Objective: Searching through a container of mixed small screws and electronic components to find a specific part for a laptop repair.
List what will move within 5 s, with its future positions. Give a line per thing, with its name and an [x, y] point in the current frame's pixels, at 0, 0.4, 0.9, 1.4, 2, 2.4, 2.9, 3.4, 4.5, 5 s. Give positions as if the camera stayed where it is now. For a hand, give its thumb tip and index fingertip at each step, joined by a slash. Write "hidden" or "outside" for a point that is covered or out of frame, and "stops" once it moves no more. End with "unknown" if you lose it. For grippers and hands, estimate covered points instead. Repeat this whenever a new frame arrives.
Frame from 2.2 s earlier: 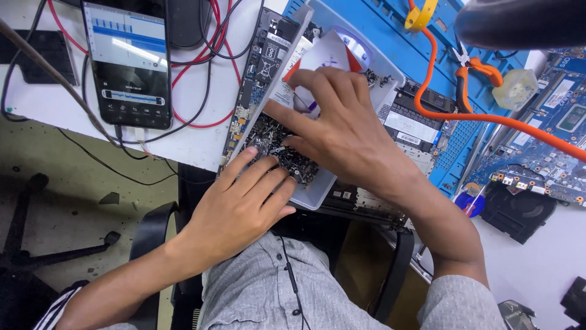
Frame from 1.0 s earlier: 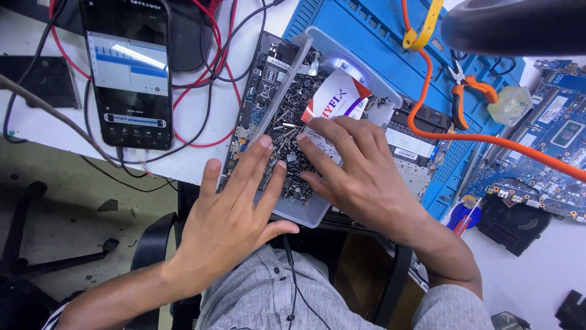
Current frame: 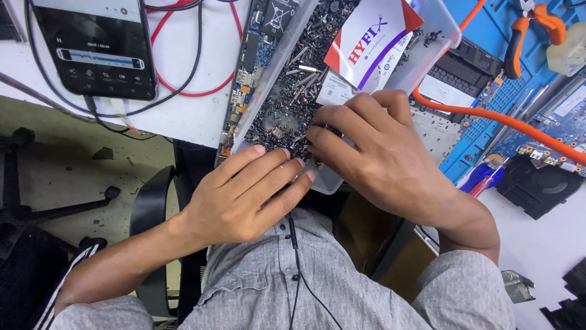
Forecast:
small metal part with screws clumped on it: hidden hidden [332, 148] [324, 150] [331, 157] [354, 146] [348, 138] [342, 124] hidden hidden
left hand: [299, 187]/[308, 177] [294, 186]/[306, 176] [297, 185]/[305, 178] [304, 191]/[309, 176] [306, 192]/[310, 178] [306, 192]/[309, 177] [305, 190]/[310, 178] [300, 193]/[293, 177] [297, 206]/[286, 172] [286, 164]/[280, 173]
right hand: [321, 133]/[318, 135] [308, 146]/[328, 129] [324, 138]/[327, 137] [325, 154]/[330, 141] [337, 164]/[338, 142] [346, 152]/[353, 134] [351, 151]/[352, 122] [340, 131]/[339, 133] [320, 150]/[327, 133] [340, 143]/[351, 125]

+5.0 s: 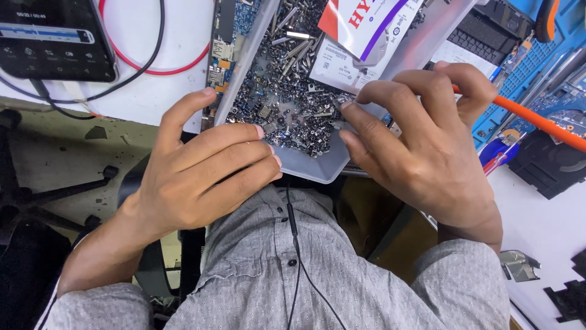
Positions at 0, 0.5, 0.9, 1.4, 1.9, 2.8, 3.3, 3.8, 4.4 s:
clear plastic tub of screws: [339, 48] [335, 45] [325, 43] [317, 47] [309, 56] [310, 56] stops
left hand: [275, 157]/[269, 166] [259, 182]/[244, 179] [171, 259]/[222, 182] [139, 260]/[218, 184] [149, 258]/[216, 183] [171, 240]/[216, 183] [183, 228]/[218, 181] stops
right hand: [339, 130]/[351, 107] [302, 128]/[270, 115] [290, 125]/[304, 128] [318, 118]/[305, 119] [274, 140]/[258, 131] [310, 109]/[299, 111] [303, 115]/[274, 108] [302, 113]/[287, 108] [287, 114]/[279, 114]

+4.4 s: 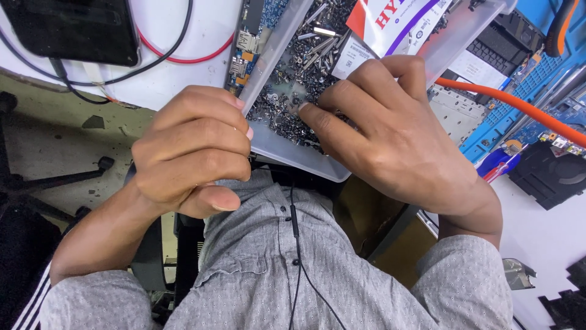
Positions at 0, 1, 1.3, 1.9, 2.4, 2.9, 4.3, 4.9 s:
clear plastic tub of screws: [359, 46] [354, 48] [354, 50] [349, 61] [369, 65] [369, 65] [357, 55] [361, 49]
left hand: [224, 212]/[246, 172] [225, 211]/[245, 173] [226, 213]/[245, 175] [226, 219]/[245, 177] [309, 177]/[307, 176] [323, 177]/[317, 181] [225, 186]/[252, 166] [223, 191]/[254, 167]
right hand: [317, 108]/[309, 108] [300, 99]/[296, 103] [294, 98]/[296, 111] [277, 115]/[284, 118] [325, 185]/[317, 174] [338, 174]/[320, 167] [273, 121]/[260, 101] [277, 123]/[257, 105]

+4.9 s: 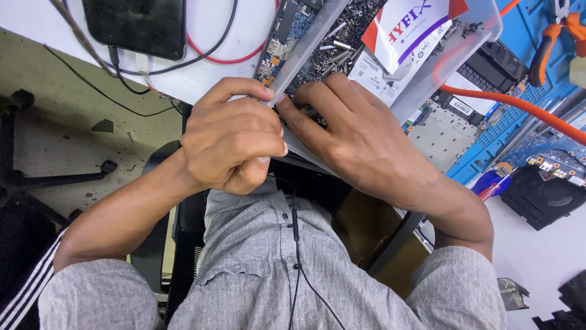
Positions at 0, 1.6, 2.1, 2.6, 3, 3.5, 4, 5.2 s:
clear plastic tub of screws: [377, 57] [376, 69] stops
right hand: [300, 116]/[284, 97] [308, 145]/[314, 128] [307, 146]/[313, 129] [307, 147]/[310, 131] [305, 149]/[307, 131] stops

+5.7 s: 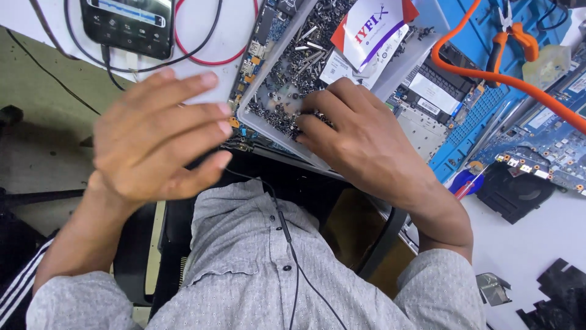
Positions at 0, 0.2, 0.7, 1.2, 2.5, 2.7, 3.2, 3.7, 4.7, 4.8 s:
left hand: [232, 153]/[227, 127] [270, 159]/[270, 153] [262, 143]/[269, 144] [258, 142]/[267, 143] [254, 137]/[266, 141] [253, 138]/[266, 140] [238, 150]/[250, 144] [236, 184]/[189, 159] [236, 192]/[208, 151] [231, 189]/[206, 155]
right hand: [297, 135]/[308, 121] [295, 129]/[302, 105] [291, 109]/[284, 71] [287, 99]/[285, 78] [285, 68]/[282, 77] [284, 65]/[284, 79] [282, 79]/[270, 68] [279, 95]/[257, 84] [280, 104]/[254, 94] [284, 99]/[263, 88]

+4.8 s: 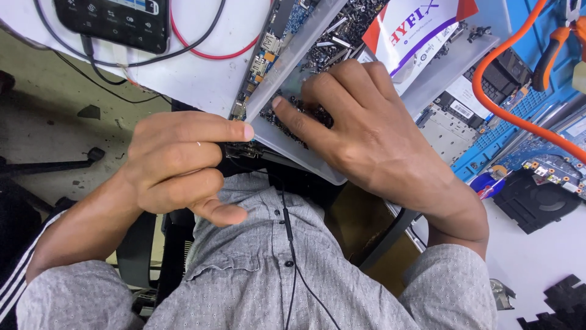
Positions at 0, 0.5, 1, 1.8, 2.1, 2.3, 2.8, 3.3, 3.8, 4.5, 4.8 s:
HYFIX card: [417, 27] [417, 27] [417, 27] [417, 27] [417, 27] [417, 27] [431, 34] stops
left hand: [241, 222]/[212, 179] [240, 207]/[214, 176] [242, 192]/[214, 175] [341, 266]/[314, 258] [373, 279]/[360, 268] [377, 265]/[364, 267] [376, 247]/[354, 241] [344, 217]/[344, 226] [347, 224]/[343, 232] [342, 234]/[338, 242] [340, 232]/[336, 240]
right hand: [304, 112]/[280, 100] [300, 117]/[276, 104] [298, 109]/[263, 105] [313, 144]/[292, 127] [337, 102]/[313, 69] [332, 137]/[310, 115] [355, 105]/[327, 81] [360, 85]/[324, 62] [365, 104]/[323, 74] [337, 96]/[322, 88] [333, 93]/[315, 55]

